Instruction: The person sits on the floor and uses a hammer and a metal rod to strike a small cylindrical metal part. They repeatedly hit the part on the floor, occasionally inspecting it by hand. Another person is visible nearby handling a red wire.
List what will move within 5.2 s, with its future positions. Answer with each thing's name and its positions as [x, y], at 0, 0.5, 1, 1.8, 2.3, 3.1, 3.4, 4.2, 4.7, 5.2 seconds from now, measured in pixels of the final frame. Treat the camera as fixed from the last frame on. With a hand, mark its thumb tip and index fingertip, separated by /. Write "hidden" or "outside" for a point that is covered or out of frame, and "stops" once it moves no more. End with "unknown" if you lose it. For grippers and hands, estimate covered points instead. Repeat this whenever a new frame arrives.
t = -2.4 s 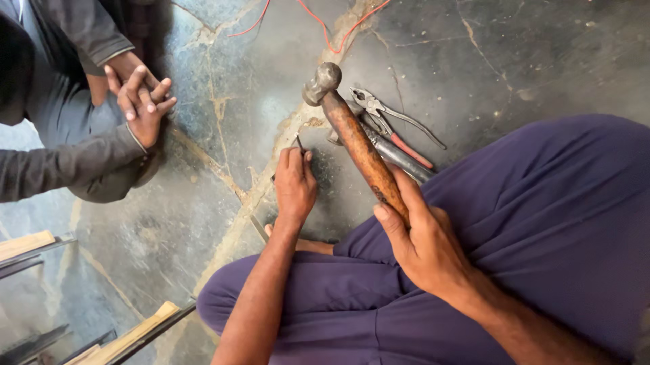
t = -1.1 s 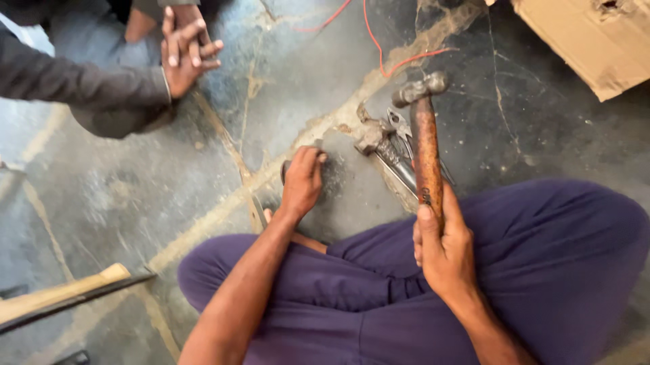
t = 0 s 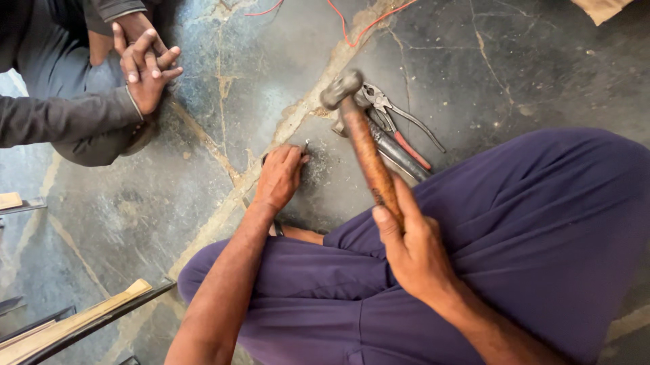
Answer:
ball-peen hammer with wooden handle: [364, 147] [378, 158] [377, 142] [409, 41] [397, 59] [436, 61] stops
cylindrical metal motor housing: [268, 160] [269, 160] [258, 165] [274, 155] [256, 165] [196, 234] [200, 229] [295, 177] [313, 169] [325, 167]
short metal punch rod: [305, 149] [308, 149] [300, 148] [326, 212] stops
long thin metal rod: [366, 152] [366, 152] [366, 152] [366, 152] [366, 152] hidden hidden hidden [314, 190] [303, 187]
left hand: [308, 157]/[303, 153] [310, 155]/[305, 152] [301, 160]/[298, 154] [271, 168]/[265, 125] [285, 182]/[241, 147] [231, 240]/[165, 218] [231, 241]/[177, 209] [263, 171]/[290, 160] [280, 159]/[316, 153] [298, 153]/[325, 159]
right hand: [379, 206]/[393, 167] [384, 226]/[387, 184] [377, 211]/[388, 180] [423, 80]/[436, 40] [400, 107]/[402, 85] [399, 171]/[372, 147] [394, 171]/[381, 162] [399, 159]/[395, 148] [326, 188]/[323, 175] [311, 188]/[302, 177]

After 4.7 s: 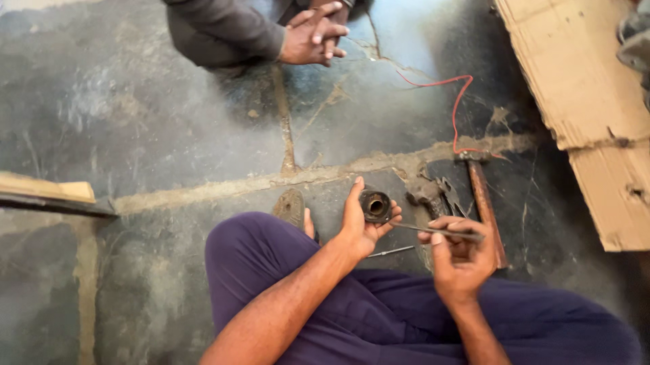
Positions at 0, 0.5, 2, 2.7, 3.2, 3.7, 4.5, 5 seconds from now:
ball-peen hammer with wooden handle: [483, 206] [483, 206] [483, 206] [483, 206] [483, 206] [479, 194] [493, 268] outside
cylindrical metal motor housing: [375, 206] [379, 211] [387, 209] [420, 212] [422, 210] [411, 194] [419, 194] [425, 194]
long thin metal rod: [432, 230] [404, 219] [410, 223] [445, 223] [437, 223] [420, 195] [438, 201] [444, 201]
left hand: [357, 179]/[385, 198] [366, 186]/[385, 206] [371, 188]/[399, 205] [408, 249]/[422, 184] [411, 228]/[423, 208] [414, 211]/[412, 187] [419, 213]/[418, 193] [420, 210]/[418, 194]
right hand: [437, 235]/[451, 227] [402, 223]/[412, 213] [395, 224]/[410, 199] [412, 227]/[437, 194] [410, 230]/[434, 195] [469, 199]/[495, 190] [480, 294]/[507, 262] [491, 289]/[517, 266]

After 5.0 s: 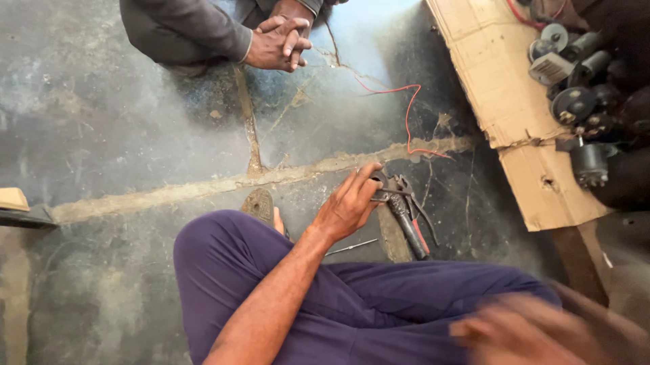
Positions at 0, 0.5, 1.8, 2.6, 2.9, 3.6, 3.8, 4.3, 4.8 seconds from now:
ball-peen hammer with wooden handle: [589, 314] [483, 256] [427, 258] [420, 189] [414, 186] [423, 192] stops
cylindrical metal motor housing: [378, 187] [376, 185] [363, 193] [363, 191] [361, 192] [371, 218] stops
long thin metal rod: [394, 192] [393, 191] [374, 200] [352, 150] [353, 159] [370, 195] stops
left hand: [374, 202]/[372, 187] [382, 205]/[373, 183] [379, 200]/[372, 182] [350, 177]/[351, 166] [342, 174]/[357, 178] [358, 193]/[376, 208] [355, 192]/[375, 209] stops
right hand: [439, 263]/[457, 241] [460, 273]/[475, 252] [432, 272]/[439, 257] [414, 200]/[428, 190] [405, 193]/[424, 179] [367, 199]/[361, 192] [368, 203]/[361, 194] [368, 200]/[366, 191] [367, 201]/[365, 189]

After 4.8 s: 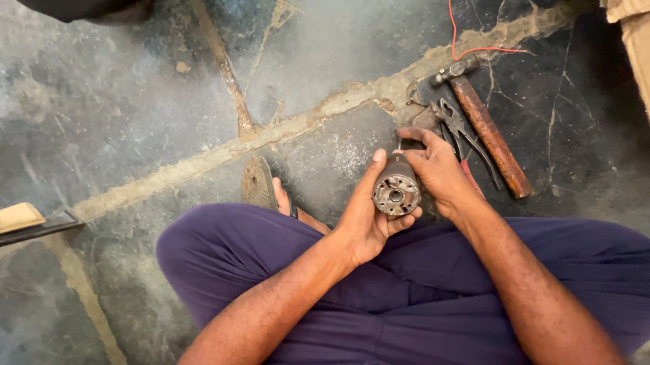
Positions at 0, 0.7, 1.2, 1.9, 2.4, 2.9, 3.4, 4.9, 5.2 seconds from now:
cylindrical metal motor housing: [396, 188] [400, 196] [372, 172] [344, 151] [392, 149] [381, 152] [320, 149] [362, 158] [359, 161]
short metal punch rod: [383, 214] [383, 214] [383, 214] [383, 214] [383, 214] [383, 214] [355, 206] [398, 146] [393, 143]
long thin metal rod: [399, 145] [432, 126] [422, 144] [409, 168] stops
left hand: [377, 154]/[411, 179] [395, 164]/[413, 185] [353, 146]/[388, 147] [319, 127]/[373, 135] [362, 139]/[393, 151] [386, 170]/[370, 130] [315, 174]/[320, 135] [375, 159]/[378, 145] [369, 160]/[375, 147]
right hand: [401, 155]/[399, 132] [431, 117]/[455, 85] [403, 154]/[397, 131] [394, 167]/[406, 131] [375, 164]/[408, 113] [375, 158]/[394, 125] [377, 190]/[372, 184] [385, 146]/[386, 148] [384, 143]/[385, 146]

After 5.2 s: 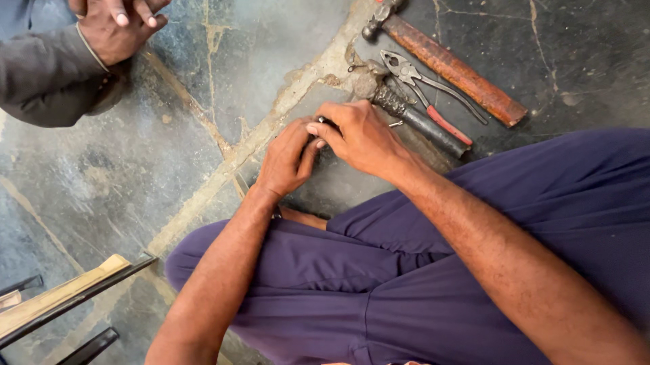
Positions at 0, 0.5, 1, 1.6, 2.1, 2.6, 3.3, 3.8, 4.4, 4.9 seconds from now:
ball-peen hammer with wooden handle: [447, 64] [451, 73] [408, 81] [345, 174] [373, 164] [449, 144] [393, 155] [386, 141] [368, 160] [400, 89]
short metal punch rod: [320, 121] [314, 130] [316, 131] [314, 135] [316, 138] [302, 129] [305, 138] [315, 136] [317, 143] [284, 123]
left hand: [321, 142]/[318, 127] [318, 141]/[316, 133] [325, 141]/[320, 133] [324, 143]/[320, 135] [324, 146]/[319, 138] [316, 138]/[314, 130] [317, 142]/[312, 139] [321, 147]/[317, 140] [332, 147]/[332, 129] [302, 125]/[299, 115]
right hand: [312, 124]/[323, 123] [399, 82]/[418, 47] [408, 23]/[395, 48] [366, 200]/[378, 154] [385, 185]/[393, 136] [443, 181]/[450, 133] [395, 212]/[422, 151] [393, 190]/[407, 141] [377, 191]/[393, 137] [394, 114]/[402, 87]

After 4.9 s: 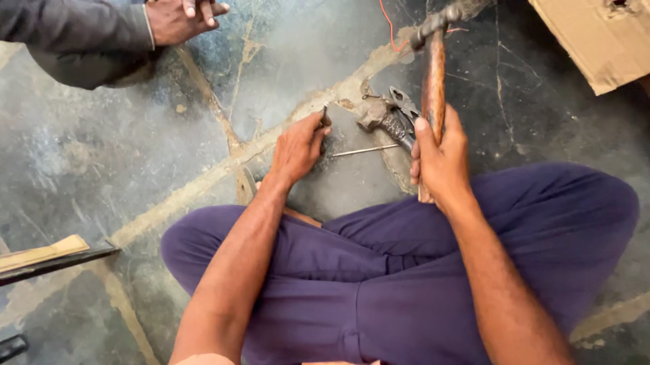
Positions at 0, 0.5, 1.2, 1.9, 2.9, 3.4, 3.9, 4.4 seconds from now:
ball-peen hammer with wooden handle: [434, 96] [438, 108] [439, 109] [425, 118] [389, 138] [390, 137] [401, 138] [430, 121]
short metal punch rod: [324, 115] [325, 110] [313, 117] [334, 129] [334, 124] [333, 120] [338, 124] [329, 116]
left hand: [326, 128]/[324, 120] [330, 126]/[332, 119] [323, 125]/[322, 120] [335, 135]/[331, 133] [337, 131]/[333, 128] [338, 129]/[331, 128] [340, 132]/[335, 127] [331, 129]/[326, 128]
right hand: [419, 120]/[424, 104] [424, 128]/[426, 120] [427, 126]/[426, 123] [416, 159]/[427, 130] [395, 177]/[408, 145] [394, 179]/[407, 146] [407, 183]/[424, 148] [419, 169]/[428, 140]

